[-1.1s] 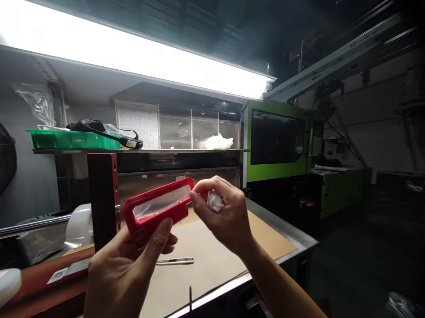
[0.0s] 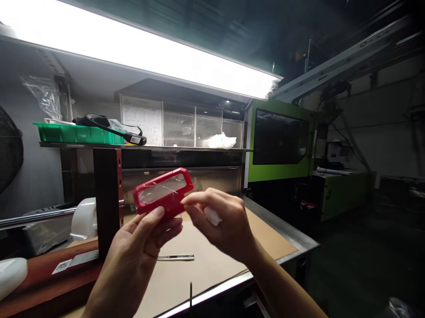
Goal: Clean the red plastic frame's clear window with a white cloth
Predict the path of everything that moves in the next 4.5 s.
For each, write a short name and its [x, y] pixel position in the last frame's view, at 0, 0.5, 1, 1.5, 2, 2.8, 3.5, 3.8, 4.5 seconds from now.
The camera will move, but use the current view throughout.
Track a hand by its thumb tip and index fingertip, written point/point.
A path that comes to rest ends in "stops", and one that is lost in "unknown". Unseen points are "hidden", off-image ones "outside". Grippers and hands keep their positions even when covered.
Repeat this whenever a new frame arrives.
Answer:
red plastic frame with clear window: [163, 193] [159, 212] [162, 213] [171, 186] [183, 178] [180, 178] stops
white cloth: [212, 216] [209, 235] [207, 241] [194, 242] [196, 235] [201, 231] [199, 238] [205, 229] [212, 220]
left hand: [166, 207]/[169, 203] [154, 231]/[154, 222] [163, 226]/[163, 220] [170, 200]/[176, 204] [182, 190]/[189, 188] [179, 189]/[181, 183] [182, 189]/[183, 181] [176, 191]/[178, 182] [179, 193]/[181, 186]
right hand: [189, 207]/[184, 206] [185, 189]/[181, 197] [183, 195]/[184, 203] [181, 198]/[190, 202] [183, 193]/[198, 201] [187, 193]/[195, 196] [178, 204]/[189, 205] [191, 189]/[193, 193] [207, 177]/[199, 179]

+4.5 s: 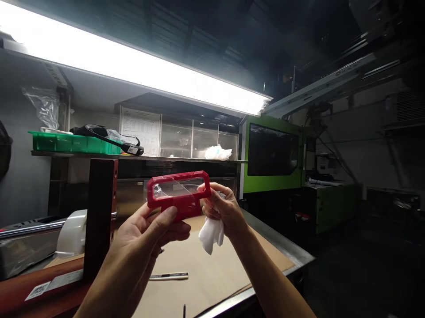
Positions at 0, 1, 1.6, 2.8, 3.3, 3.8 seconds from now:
red plastic frame with clear window: [179, 193] [175, 197] [154, 211] [147, 95] [152, 111] [148, 138]
white cloth: [211, 232] [212, 229] [219, 234] [224, 158] [229, 183] [201, 189]
left hand: [180, 206]/[181, 199] [176, 208]/[177, 208] [157, 216]/[159, 211] [148, 118]/[143, 111] [149, 123]/[142, 124] [144, 155]/[144, 150]
right hand: [207, 190]/[199, 191] [202, 193]/[197, 196] [206, 200]/[203, 202] [206, 104]/[199, 107] [208, 164]/[193, 143] [193, 176]/[181, 139]

